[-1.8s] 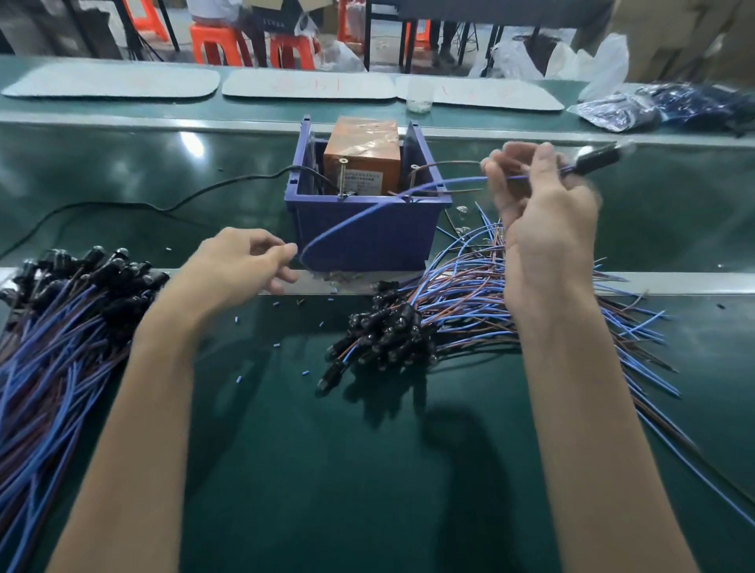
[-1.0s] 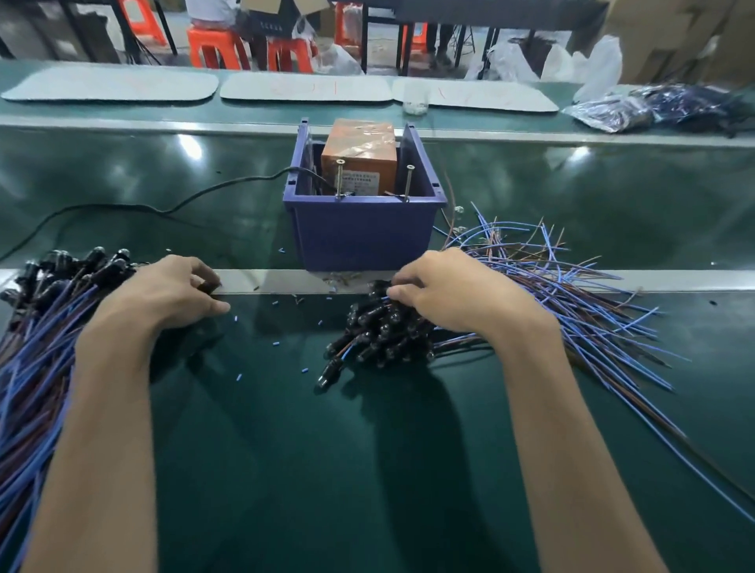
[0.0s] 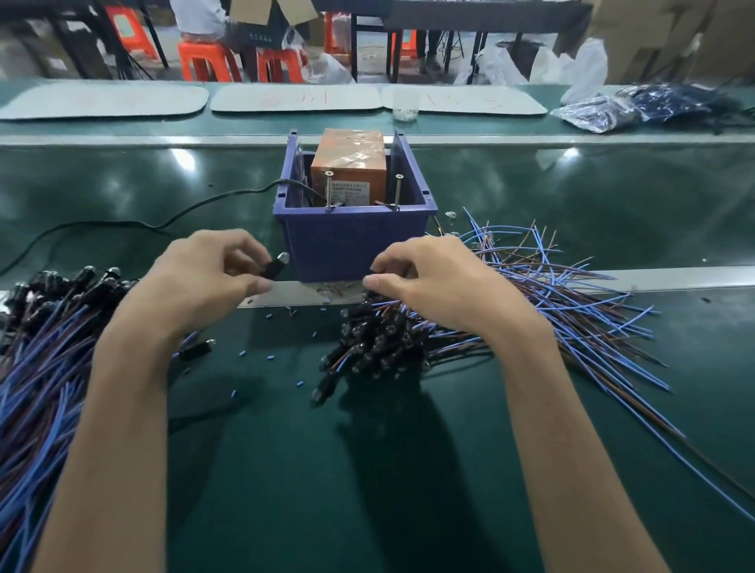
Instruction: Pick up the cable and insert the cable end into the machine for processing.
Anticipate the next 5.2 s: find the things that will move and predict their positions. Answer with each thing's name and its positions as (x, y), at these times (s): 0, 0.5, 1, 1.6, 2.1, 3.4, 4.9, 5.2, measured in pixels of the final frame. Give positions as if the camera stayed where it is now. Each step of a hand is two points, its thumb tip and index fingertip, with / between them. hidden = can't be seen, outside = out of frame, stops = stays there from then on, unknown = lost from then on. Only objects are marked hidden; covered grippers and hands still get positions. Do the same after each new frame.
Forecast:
blue and brown cable with bulb: (189, 339) (314, 288) (347, 228) (335, 249) (372, 314) (398, 344) (382, 322) (380, 322)
left hand: (274, 284)/(275, 269) (374, 214)/(367, 196) (311, 198)/(311, 225) (291, 227)/(286, 274) (337, 287)/(327, 284) (398, 282)/(394, 259) (336, 214)/(355, 208) (335, 216)/(353, 209)
right hand: (361, 276)/(367, 277) (361, 235)/(351, 241) (418, 160)/(395, 202) (435, 158)/(430, 204) (409, 189)/(389, 214) (382, 205)/(385, 223) (407, 201)/(381, 199) (407, 204)/(381, 200)

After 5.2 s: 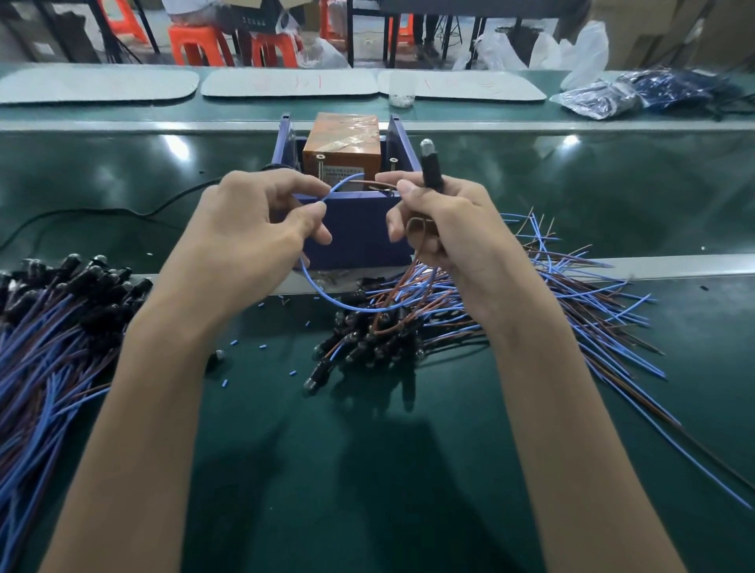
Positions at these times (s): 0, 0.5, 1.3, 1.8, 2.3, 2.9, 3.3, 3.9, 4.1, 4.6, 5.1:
blue and brown cable with bulb: (373, 310) (396, 324) (395, 317) (377, 297) (390, 270) (380, 279) (380, 287) (381, 291) (381, 291) (383, 295) (385, 299)
left hand: (325, 200)/(344, 192) (375, 227)/(395, 212) (345, 224)/(359, 182) (313, 209)/(323, 175) (303, 195)/(320, 155) (270, 226)/(307, 188) (267, 228)/(300, 186) (267, 228)/(308, 192) (272, 231)/(313, 195) (279, 232)/(324, 201) (283, 232)/(331, 205)
right hand: (400, 188)/(373, 184) (406, 198)/(377, 181) (411, 199)/(381, 183) (415, 185)/(391, 177) (459, 185)/(440, 165) (442, 203)/(423, 182) (429, 212)/(412, 188) (424, 216)/(405, 193) (426, 216)/(404, 195) (427, 210)/(403, 196) (427, 214)/(400, 200)

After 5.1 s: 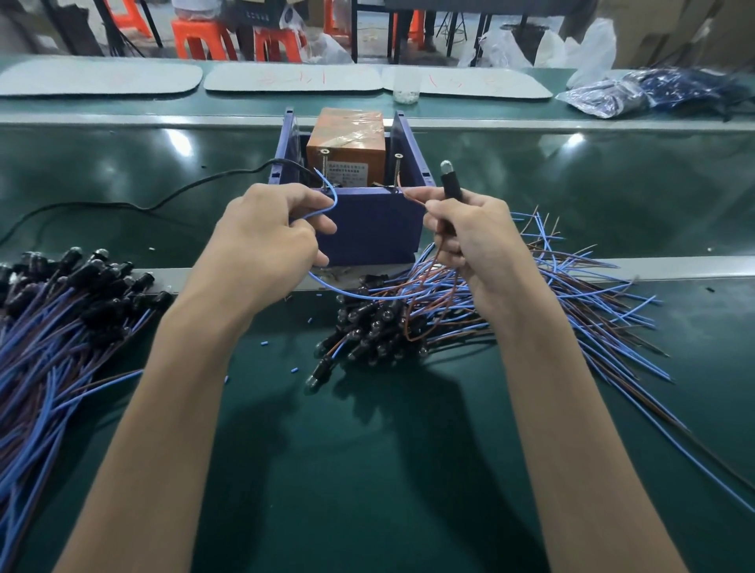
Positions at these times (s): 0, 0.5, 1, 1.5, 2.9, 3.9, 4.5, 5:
blue and brown cable with bulb: (387, 298) (391, 307) (395, 311) (392, 310) (453, 125) (396, 266) (378, 290) hidden
blue and brown cable with bulb: (120, 378) (120, 378) (120, 378) (120, 378) (120, 378) (141, 365) (134, 368) (138, 354)
left hand: (284, 228)/(334, 201) (302, 231)/(350, 207) (315, 229)/(356, 207) (314, 228)/(355, 206) (251, 356)/(236, 325) (213, 352)/(215, 337) (233, 335)/(235, 321) (309, 273)/(327, 255)
right hand: (431, 212)/(404, 196) (430, 211)/(402, 197) (430, 207)/(410, 203) (428, 209)/(407, 202) (574, 76)/(530, 87) (374, 274)/(386, 290) (387, 298)/(364, 282) (337, 275)/(326, 252)

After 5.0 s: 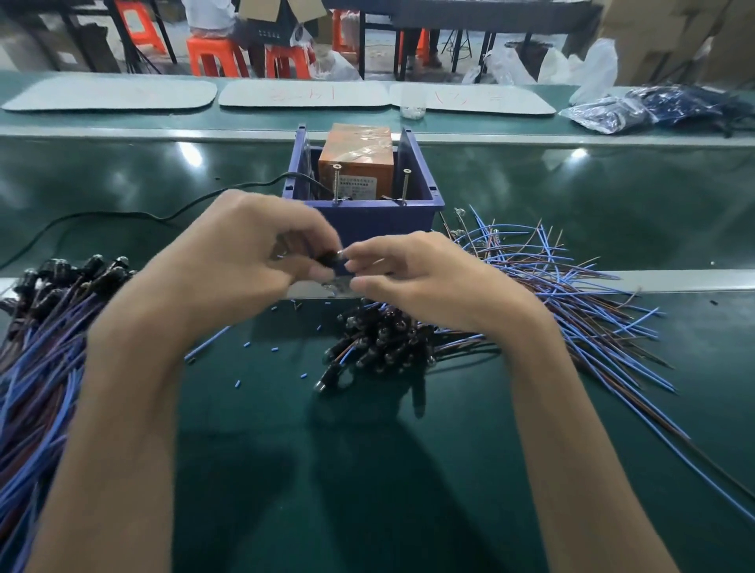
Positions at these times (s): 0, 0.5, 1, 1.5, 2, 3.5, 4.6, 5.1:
blue and brown cable with bulb: (208, 343) (384, 219) (356, 186) (350, 261) (403, 320) (372, 288) (368, 294) (373, 307)
left hand: (323, 281)/(341, 264) (392, 141)/(409, 168) (299, 179)/(347, 183) (230, 201)/(242, 197) (372, 194)/(398, 221) (352, 217)/(367, 222) (278, 212)/(297, 197) (282, 210)/(301, 198)
right hand: (350, 283)/(338, 261) (389, 189)/(364, 212) (447, 135)/(393, 184) (456, 146)/(452, 193) (407, 192)/(392, 208) (436, 213)/(413, 210) (457, 222)/(428, 199) (446, 225)/(420, 204)

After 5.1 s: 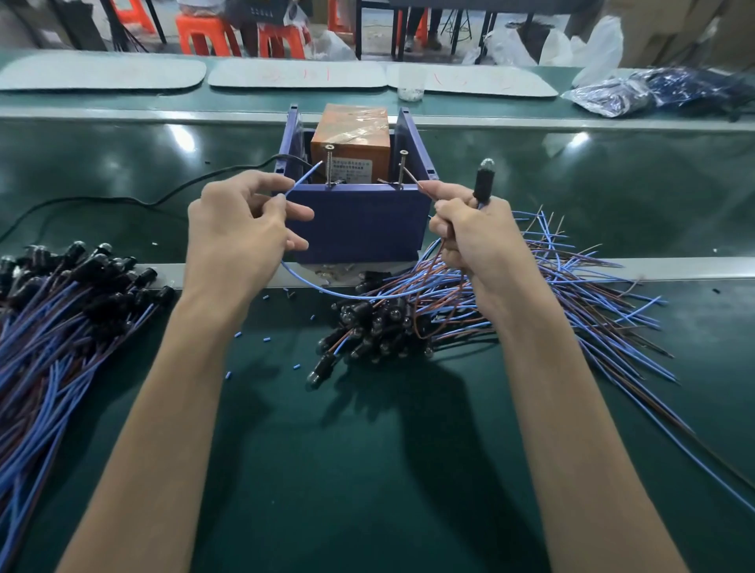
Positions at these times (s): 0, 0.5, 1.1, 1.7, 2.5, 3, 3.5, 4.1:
blue and brown cable with bulb: (366, 298) (366, 298) (372, 304) (376, 307) (377, 311) (379, 313) (376, 311) (372, 311)
left hand: (271, 195)/(291, 182) (270, 200)/(290, 185) (281, 198)/(298, 188) (289, 203)/(311, 195) (296, 203)/(326, 200) (303, 203)/(327, 203) (291, 203)/(317, 200) (292, 202)/(315, 199)

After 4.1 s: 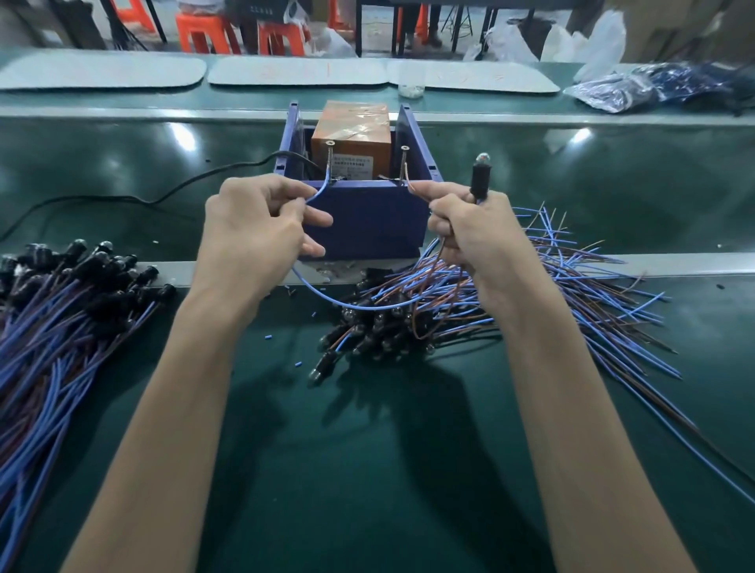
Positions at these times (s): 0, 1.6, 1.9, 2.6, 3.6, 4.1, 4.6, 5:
blue and brown cable with bulb: (375, 307) hidden hidden (446, 295) hidden hidden hidden hidden
blue and brown cable with bulb: hidden hidden hidden (166, 333) (339, 213) (340, 173) (361, 193) (425, 309)
left hand: (293, 197)/(317, 193) (208, 302)/(190, 280) (196, 308)/(188, 282) (220, 304)/(220, 286) (394, 215)/(407, 169) (328, 114)/(325, 141) (204, 162)/(170, 90) (337, 227)/(341, 147)

